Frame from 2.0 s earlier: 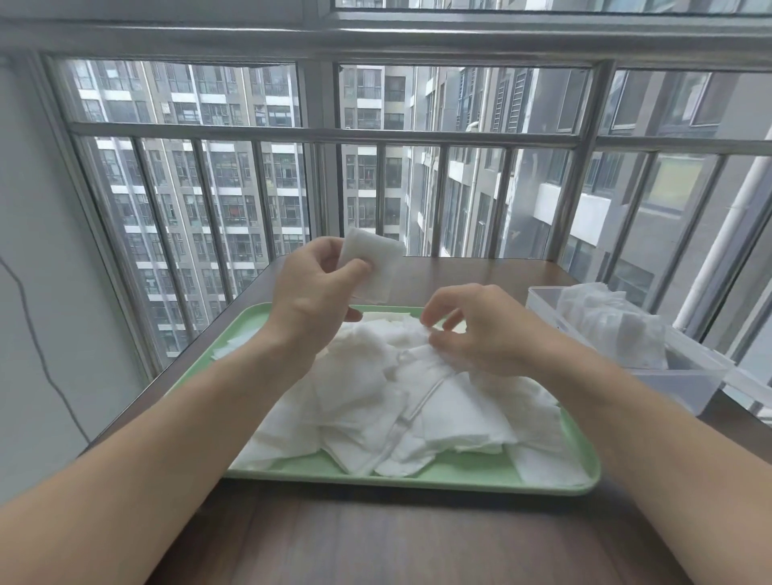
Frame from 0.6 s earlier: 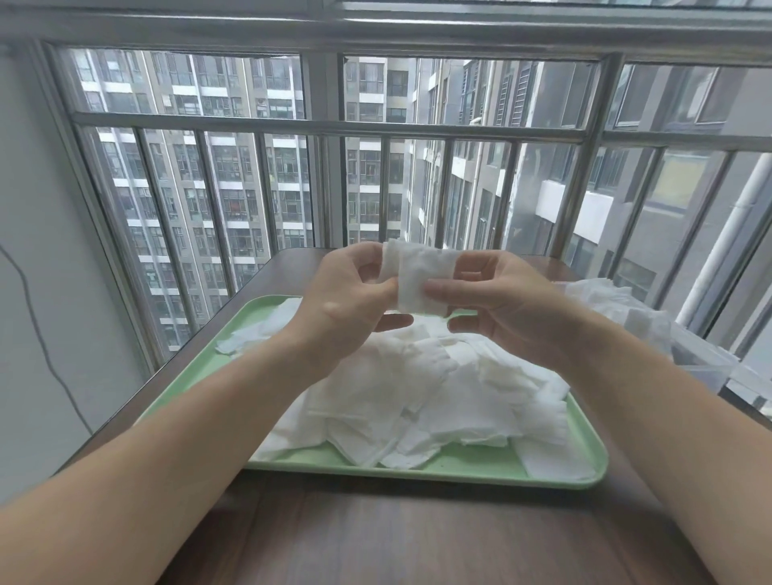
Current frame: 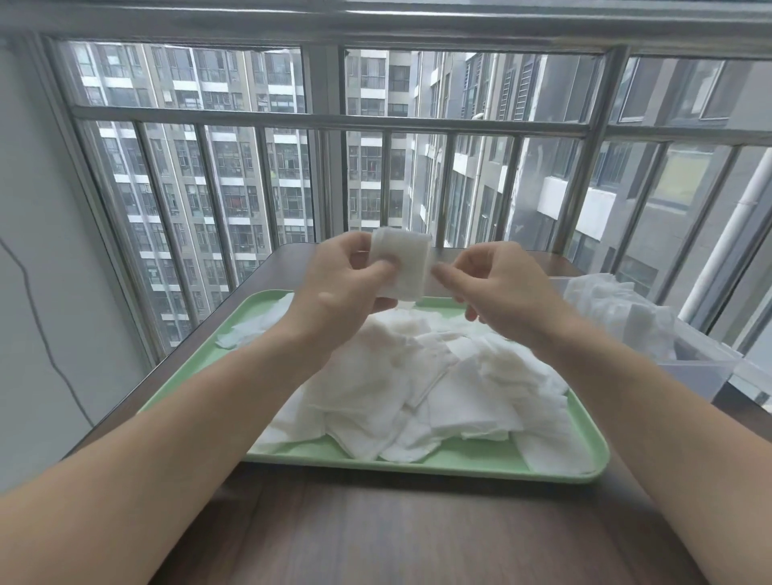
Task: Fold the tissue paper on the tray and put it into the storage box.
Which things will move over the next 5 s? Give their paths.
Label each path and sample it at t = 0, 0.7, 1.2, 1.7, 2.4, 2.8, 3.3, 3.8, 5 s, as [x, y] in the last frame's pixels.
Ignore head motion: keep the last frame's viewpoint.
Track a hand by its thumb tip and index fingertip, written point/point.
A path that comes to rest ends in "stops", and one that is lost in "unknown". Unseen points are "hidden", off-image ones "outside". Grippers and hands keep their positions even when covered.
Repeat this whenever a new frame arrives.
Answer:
stack of white tissue squares: [402, 263] [383, 255] [394, 269] [431, 304] [399, 266] [407, 269] [415, 287] [432, 299] [398, 276]
left hand: [393, 260]/[398, 249] [372, 253]/[382, 242] [389, 273]/[394, 264] [429, 279]/[441, 293] [387, 271]/[396, 258] [407, 279]/[415, 267] [405, 269]/[422, 273] [435, 280]/[442, 277] [404, 278]/[415, 272]
right hand: [429, 268]/[453, 292] [429, 304]/[420, 287] [451, 269]/[453, 243] [432, 286]/[432, 254] [439, 309]/[433, 289] [445, 278]/[437, 281] [475, 276]/[471, 269] [446, 297]/[435, 269] [452, 248]/[450, 236]

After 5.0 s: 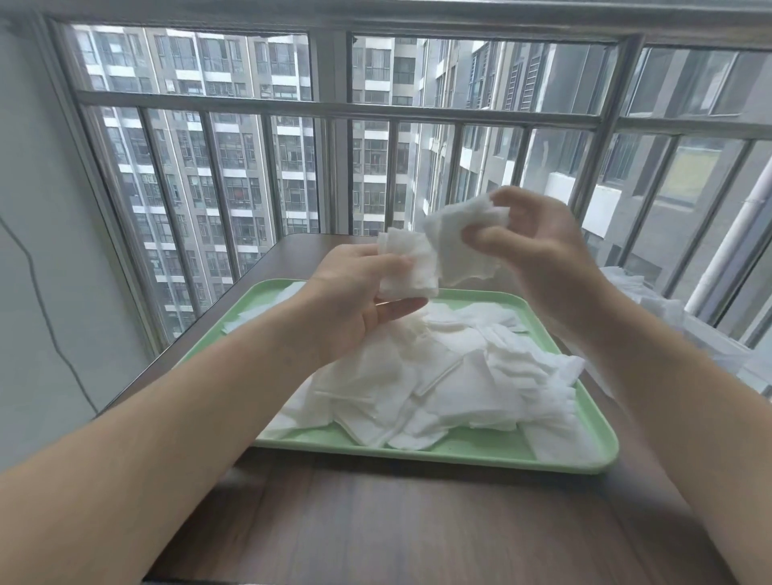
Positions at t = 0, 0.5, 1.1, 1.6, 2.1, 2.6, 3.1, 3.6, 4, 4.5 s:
stack of white tissue squares: [408, 264] [431, 258] [459, 245] [724, 263] [673, 326] [680, 335] hidden hidden hidden hidden
stack of white tissue squares: hidden hidden hidden hidden hidden hidden hidden [489, 342] [440, 271] [391, 270]
left hand: [413, 267]/[424, 261] [416, 259]/[444, 248] [457, 271]/[469, 232] [635, 299]/[622, 290] [634, 330]/[620, 313] [624, 313]/[608, 302] [484, 313]/[488, 310] [453, 301]/[439, 285] [443, 266]/[435, 252] [391, 261]/[392, 252]
right hand: [463, 236]/[461, 224] [442, 262]/[454, 251] [449, 263]/[446, 231] [737, 279]/[721, 259] [669, 324]/[645, 300] [700, 302]/[661, 291] [531, 359]/[522, 346] [492, 325]/[481, 298] [468, 260]/[470, 240] [413, 364]/[434, 343]

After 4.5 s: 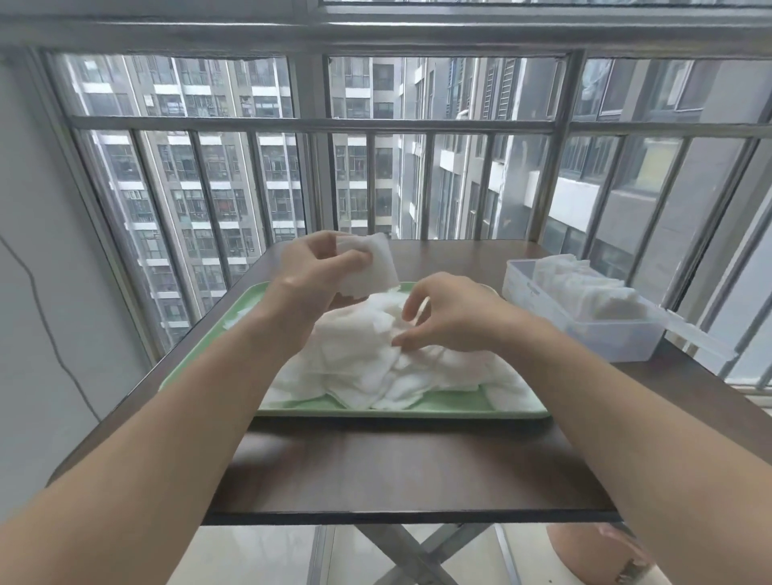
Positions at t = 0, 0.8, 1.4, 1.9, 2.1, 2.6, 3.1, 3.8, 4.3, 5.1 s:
stack of white tissue squares: [368, 264] [409, 279] [414, 270] [417, 236] [408, 237] [385, 252] [387, 248] [415, 289] [423, 303] [424, 289]
left hand: [368, 257]/[368, 249] [402, 269]/[415, 268] [404, 285]/[411, 261] [408, 250]/[414, 230] [396, 249]/[406, 230] [378, 262]/[385, 243] [384, 262]/[387, 242] [403, 278]/[425, 281] [406, 298]/[433, 295] [413, 281]/[435, 269]
right hand: [392, 344]/[410, 326] [428, 269]/[427, 241] [444, 239]/[446, 264] [446, 318]/[435, 315] [410, 330]/[418, 327] [401, 346]/[395, 319] [436, 269]/[431, 240] [440, 257]/[428, 231] [427, 288]/[424, 261] [425, 260]/[431, 253]

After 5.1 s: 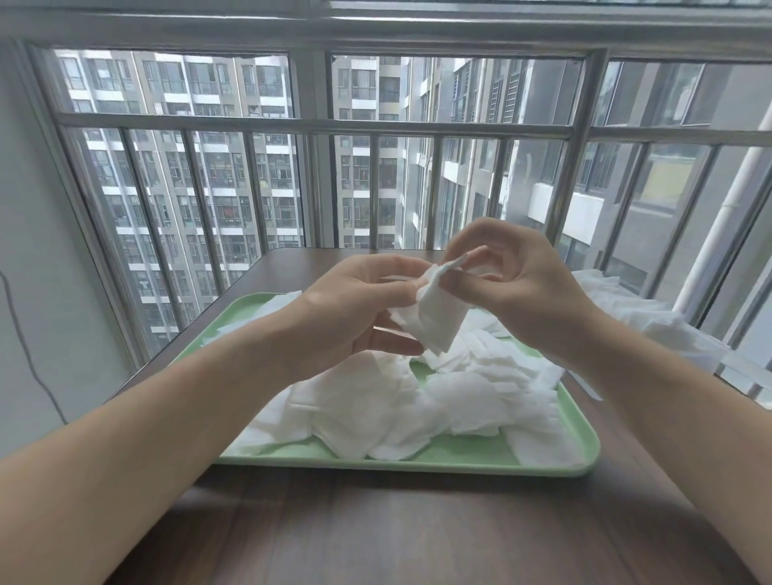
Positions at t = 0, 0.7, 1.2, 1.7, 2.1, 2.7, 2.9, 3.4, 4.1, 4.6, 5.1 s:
stack of white tissue squares: [434, 309] [435, 297] [432, 285] [436, 299] [415, 253] [404, 254] [386, 250] [382, 254] [417, 271] [417, 270] [404, 271]
left hand: [421, 300]/[447, 286] [427, 324]/[442, 271] [422, 316]/[444, 273] [423, 324]/[450, 286] [419, 249]/[422, 242] [407, 258]/[413, 252] [389, 248]/[394, 243] [386, 246]/[387, 245] [405, 268]/[416, 278] [419, 283]/[424, 272] [403, 279]/[410, 267]
right hand: [435, 275]/[444, 267] [468, 237]/[472, 236] [451, 264]/[439, 262] [440, 281]/[445, 268] [459, 271]/[451, 281] [421, 334]/[416, 312] [421, 303]/[427, 308] [441, 240]/[438, 238] [427, 266]/[430, 232] [429, 246]/[437, 228] [474, 193]/[472, 180]

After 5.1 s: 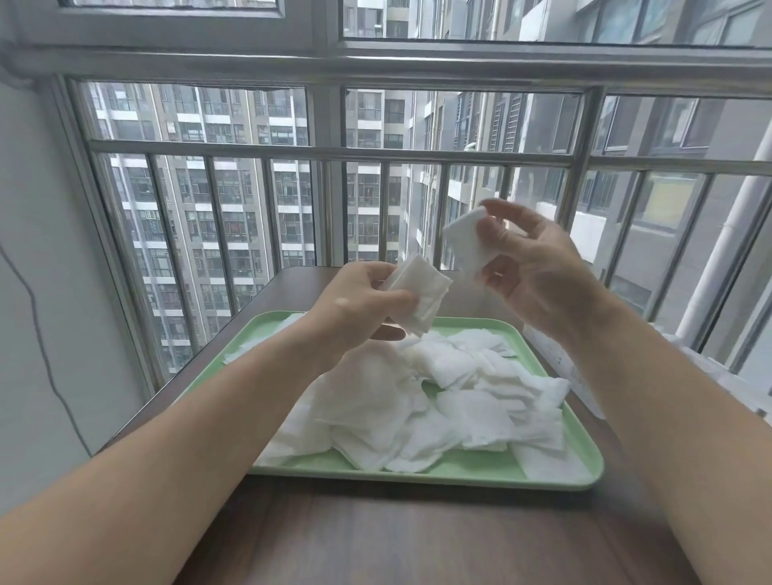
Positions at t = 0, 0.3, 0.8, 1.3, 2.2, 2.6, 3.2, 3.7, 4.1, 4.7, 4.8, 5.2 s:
stack of white tissue squares: [416, 293] [421, 291] [419, 293] [395, 269] [403, 288] [408, 289] [425, 288] [479, 273] [713, 298] [669, 343] [661, 350] [647, 355]
left hand: [415, 301]/[423, 289] [416, 311]/[431, 288] [421, 262]/[430, 285] [391, 269]/[401, 263] [406, 284]/[409, 274] [411, 285]/[414, 277] [411, 248]/[429, 276] [479, 300]/[469, 260] [624, 317]/[629, 310] [603, 338]/[620, 342] [623, 335]/[624, 341] [621, 334]/[623, 346]
right hand: [482, 223]/[480, 210] [435, 268]/[439, 246] [424, 267]/[444, 256] [430, 367]/[419, 336] [458, 262]/[458, 267] [455, 250]/[466, 235] [432, 286]/[450, 249] [482, 282]/[493, 272] [726, 299]/[706, 286] [694, 346]/[667, 332] [681, 354]/[653, 340] [671, 356]/[646, 339]

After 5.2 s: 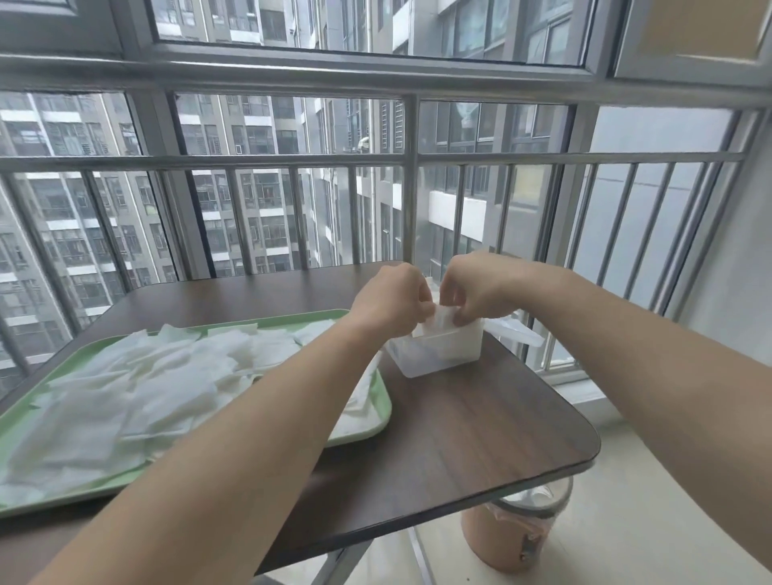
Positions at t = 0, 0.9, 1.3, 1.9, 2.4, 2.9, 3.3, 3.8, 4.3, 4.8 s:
stack of white tissue squares: hidden hidden hidden [269, 327] [257, 323] [255, 304] [225, 284] [222, 294] [239, 306] [258, 308]
left hand: [424, 306]/[425, 315] [259, 305]/[264, 310] [253, 289]/[258, 287] [227, 299]/[231, 301] [253, 314]/[247, 312] [253, 298]/[241, 288] [225, 292]/[224, 283] [232, 298]/[233, 282] [239, 303]/[239, 290] [247, 278]/[268, 297]
right hand: [455, 317]/[441, 307] [313, 318]/[293, 323] [279, 354]/[263, 326] [273, 334]/[276, 322] [270, 310]/[270, 312] [264, 306]/[274, 303] [281, 325]/[270, 312] [271, 341]/[275, 339] [273, 283]/[265, 274] [256, 301]/[274, 276]

